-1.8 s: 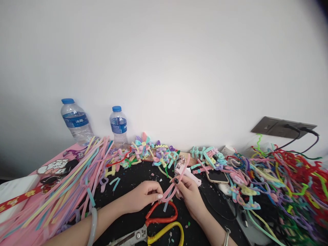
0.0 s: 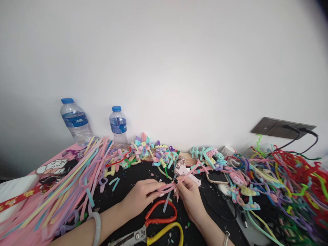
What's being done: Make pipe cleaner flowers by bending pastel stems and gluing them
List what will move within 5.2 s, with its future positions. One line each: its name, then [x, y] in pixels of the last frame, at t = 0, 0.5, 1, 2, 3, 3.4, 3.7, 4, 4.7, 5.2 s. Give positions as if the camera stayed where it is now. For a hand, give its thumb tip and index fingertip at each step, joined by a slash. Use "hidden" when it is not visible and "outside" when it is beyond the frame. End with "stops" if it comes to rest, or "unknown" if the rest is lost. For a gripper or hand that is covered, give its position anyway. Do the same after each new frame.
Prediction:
left hand: [162, 191]/[169, 186] [162, 190]/[168, 187] [161, 189]/[166, 188] [159, 186]/[164, 186] [161, 188]/[166, 189] [159, 185]/[164, 186] [159, 186]/[164, 187] [159, 187]/[165, 188] [159, 184]/[163, 187] [159, 186]/[162, 190]
right hand: [175, 180]/[174, 184] [175, 180]/[174, 184] [175, 180]/[174, 183] [176, 179]/[177, 180] [176, 179]/[178, 182] [175, 180]/[178, 183] [173, 181]/[174, 184] [172, 182]/[172, 187] [172, 182]/[174, 190] [171, 182]/[170, 183]

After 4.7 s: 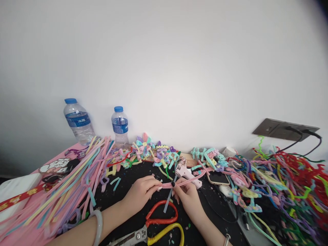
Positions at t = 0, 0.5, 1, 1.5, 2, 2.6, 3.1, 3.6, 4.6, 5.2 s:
left hand: [159, 185]/[163, 188] [159, 186]/[162, 191] [162, 188]/[164, 192] [162, 191]/[166, 185] [160, 184]/[163, 185] [161, 190]/[165, 183] [162, 187]/[163, 186] [163, 187]/[161, 190] [160, 188]/[164, 189] [160, 187]/[160, 189]
right hand: [172, 182]/[174, 191] [172, 183]/[170, 183] [170, 187]/[167, 185] [172, 183]/[169, 186] [173, 181]/[170, 188] [173, 182]/[171, 187] [175, 180]/[174, 183] [174, 181]/[173, 181] [172, 182]/[173, 186] [173, 182]/[173, 186]

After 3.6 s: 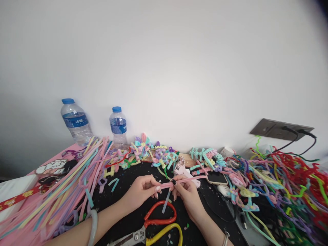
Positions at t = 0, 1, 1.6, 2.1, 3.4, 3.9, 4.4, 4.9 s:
left hand: [162, 187]/[161, 190] [159, 189]/[163, 189] [159, 187]/[160, 189] [159, 188]/[160, 191] [161, 188]/[161, 186] [164, 191]/[160, 191] [159, 185]/[159, 179] [160, 179]/[161, 185]
right hand: [174, 181]/[173, 181] [172, 182]/[172, 186] [172, 182]/[172, 186] [172, 183]/[172, 186] [172, 184]/[173, 184] [170, 187]/[171, 187] [174, 184]/[171, 185] [173, 188]/[168, 185]

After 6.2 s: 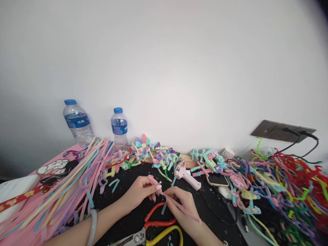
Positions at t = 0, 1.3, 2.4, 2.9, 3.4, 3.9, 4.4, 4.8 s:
pink pipe cleaner: [161, 191] [160, 196] [163, 200] [167, 193] stops
left hand: [162, 186]/[161, 193] [165, 199]/[159, 204] [164, 228]/[161, 223] [164, 200]/[159, 204] [162, 192]/[167, 189] [163, 193]/[168, 190] [163, 197]/[168, 191] [162, 192]/[167, 189]
right hand: [167, 198]/[164, 200] [167, 195]/[168, 206] [158, 210]/[158, 205] [171, 186]/[174, 191] stops

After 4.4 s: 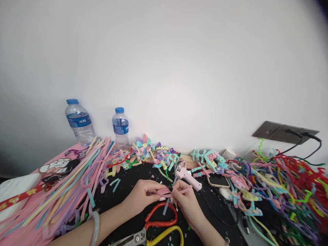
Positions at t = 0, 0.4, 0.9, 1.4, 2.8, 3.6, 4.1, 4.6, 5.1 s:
left hand: [163, 198]/[169, 191] [163, 192]/[168, 189] [163, 191]/[167, 192] [164, 192]/[165, 192] [164, 191]/[163, 190] [163, 189]/[165, 194] [162, 185]/[163, 192] [165, 191]/[163, 197] [166, 196]/[164, 202]
right hand: [171, 186]/[175, 195] [171, 186]/[175, 193] [171, 186]/[173, 190] [169, 188]/[173, 192] [166, 192]/[166, 196] [168, 189]/[171, 192] [168, 190]/[171, 191] [168, 190]/[171, 193] [167, 193]/[171, 196]

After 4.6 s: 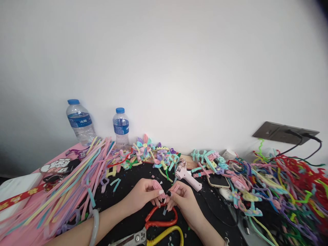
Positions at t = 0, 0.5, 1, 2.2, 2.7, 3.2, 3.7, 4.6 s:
pink pipe cleaner: [161, 193] [161, 195] [162, 196] [162, 197] [162, 196] [163, 197] [165, 193] [162, 183]
left hand: [165, 191]/[164, 197] [166, 196]/[164, 202] [165, 198]/[164, 204] [166, 200]/[165, 206] [166, 203]/[164, 208] [163, 187]/[162, 194] [162, 186]/[160, 188] [160, 180]/[160, 187]
right hand: [168, 190]/[171, 193] [167, 193]/[171, 196] [166, 195]/[169, 198] [165, 196]/[166, 199] [163, 196]/[165, 199] [165, 193]/[165, 199] [170, 186]/[171, 190] [179, 182]/[175, 187]

